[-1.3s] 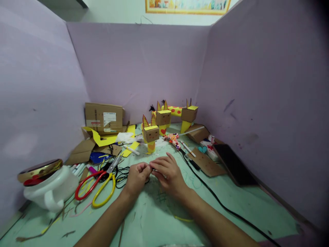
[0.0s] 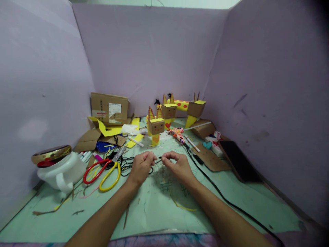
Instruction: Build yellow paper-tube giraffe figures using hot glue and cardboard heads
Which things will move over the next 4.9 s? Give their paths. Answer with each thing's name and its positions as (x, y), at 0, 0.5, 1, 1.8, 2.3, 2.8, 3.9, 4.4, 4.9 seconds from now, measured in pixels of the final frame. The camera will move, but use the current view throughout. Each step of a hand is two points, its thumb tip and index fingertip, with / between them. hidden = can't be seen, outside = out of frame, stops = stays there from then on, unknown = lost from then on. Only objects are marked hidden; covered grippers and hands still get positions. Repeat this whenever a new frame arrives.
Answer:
small black yarn bundle: (160, 158) (165, 164) (157, 159) (161, 161) (164, 163) (160, 160) (158, 160) (159, 160) (153, 151)
left hand: (154, 153)/(156, 162) (159, 158)/(152, 168) (152, 153)/(148, 163) (156, 155)/(152, 164) (157, 155)/(156, 166) (150, 149)/(151, 161) (158, 159)/(160, 160) (153, 161)/(160, 161) (152, 151)/(150, 154)
right hand: (163, 158)/(161, 162) (159, 164)/(158, 167) (158, 161)/(157, 162) (156, 162)/(152, 159) (156, 162)/(154, 163) (160, 160)/(159, 165) (158, 160)/(159, 167) (157, 161)/(159, 166) (158, 157)/(156, 152)

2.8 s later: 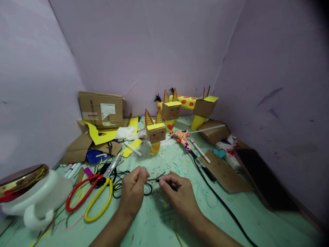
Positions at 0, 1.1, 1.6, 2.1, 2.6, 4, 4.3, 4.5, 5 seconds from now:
small black yarn bundle: (160, 181) (156, 184) (158, 184) (150, 170) (156, 176) (164, 160) (167, 159) (170, 155) (171, 155)
red and yellow scissors: (103, 180) (103, 180) (103, 180) (103, 180) (103, 180) hidden (125, 188) (155, 194) (158, 199)
left hand: (146, 168)/(148, 181) (157, 184)/(160, 186) (150, 187)/(160, 186) (148, 171)/(147, 173) (157, 186)/(154, 187) unknown
right hand: (160, 181)/(159, 187) (157, 185)/(159, 193) (155, 185)/(158, 191) (157, 179)/(154, 169) (154, 182)/(152, 190) (162, 168)/(164, 174) (167, 165)/(165, 170) (169, 161)/(167, 165) (173, 160)/(170, 161)

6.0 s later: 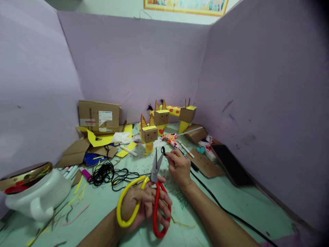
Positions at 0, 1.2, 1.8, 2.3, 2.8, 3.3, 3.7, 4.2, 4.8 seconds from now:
small black yarn bundle: (163, 151) (159, 156) (160, 160) (161, 158) (161, 163) (167, 150) (164, 152) (157, 166) (146, 179)
red and yellow scissors: (153, 183) (146, 177) (148, 181) (149, 180) (145, 178) (111, 162) (106, 166) (102, 170) (102, 170)
left hand: (154, 201)/(164, 181) (148, 184)/(156, 179) (152, 188)/(159, 175) (155, 186)/(159, 179) (152, 183)/(156, 177) (119, 163)/(113, 162) (114, 166)/(105, 167) (145, 172)/(143, 167) (158, 185)/(155, 186)
right hand: (168, 155)/(164, 154) (161, 162)/(161, 166) (161, 165)/(161, 169) (164, 161)/(162, 164) (165, 164)/(162, 165) (167, 158)/(169, 159) (164, 160)/(167, 163) (160, 177)/(159, 179) (155, 190)/(155, 190)

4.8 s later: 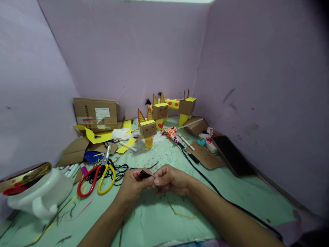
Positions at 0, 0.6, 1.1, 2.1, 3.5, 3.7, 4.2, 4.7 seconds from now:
small black yarn bundle: (145, 174) (137, 167) (138, 166) hidden (143, 172) (142, 173) (127, 161) (126, 161)
yellow paper-tube giraffe with cardboard head: (148, 131) (148, 131) (148, 131) (148, 131) (148, 131) (147, 130) (154, 131) (154, 138)
left hand: (157, 179)/(155, 180) (147, 166)/(144, 168) (149, 166)/(146, 169) (146, 181)/(158, 171) (134, 171)/(142, 173) (133, 172)/(141, 174) (124, 164)/(128, 163) (124, 162)/(126, 163)
right hand: (155, 185)/(155, 185) (148, 172)/(146, 165) (148, 171)/(147, 173) (150, 177)/(155, 182) (139, 133)/(159, 118) (140, 133)/(155, 123) (160, 136)/(163, 123) (163, 143)/(162, 124)

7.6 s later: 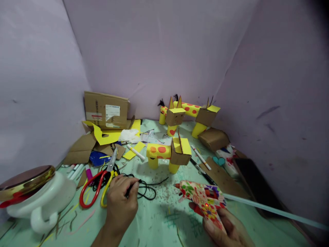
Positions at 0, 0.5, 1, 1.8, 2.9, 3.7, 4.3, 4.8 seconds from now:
small black yarn bundle: (138, 182) (140, 185) (150, 200) (150, 199) (150, 197) (148, 194) (140, 175) (133, 160)
colorful patterned hot glue gun: hidden (180, 155) (165, 152) (146, 147) (136, 142) (199, 127) (191, 146) (194, 145)
left hand: (136, 182)/(138, 184) (135, 184)/(141, 188) (137, 199)/(146, 207) (136, 197)/(146, 204) (140, 199)/(148, 202) (139, 194)/(148, 196) unknown

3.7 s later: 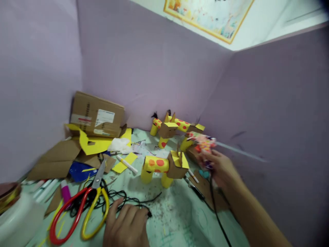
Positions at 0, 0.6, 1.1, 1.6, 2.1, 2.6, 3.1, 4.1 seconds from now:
small black yarn bundle: (149, 213) (142, 191) (136, 174) (148, 152) (165, 160) hidden hidden (180, 173)
colorful patterned hot glue gun: (204, 144) (187, 160) (195, 160) (195, 160) (195, 160) (195, 160) (195, 160) hidden
right hand: (200, 152)/(203, 151) (177, 164)/(177, 159) (203, 174)/(207, 160) (201, 149)/(199, 144) (169, 162)/(164, 170) (168, 160)/(170, 180) (164, 173)/(168, 183) (184, 160)/(177, 188)

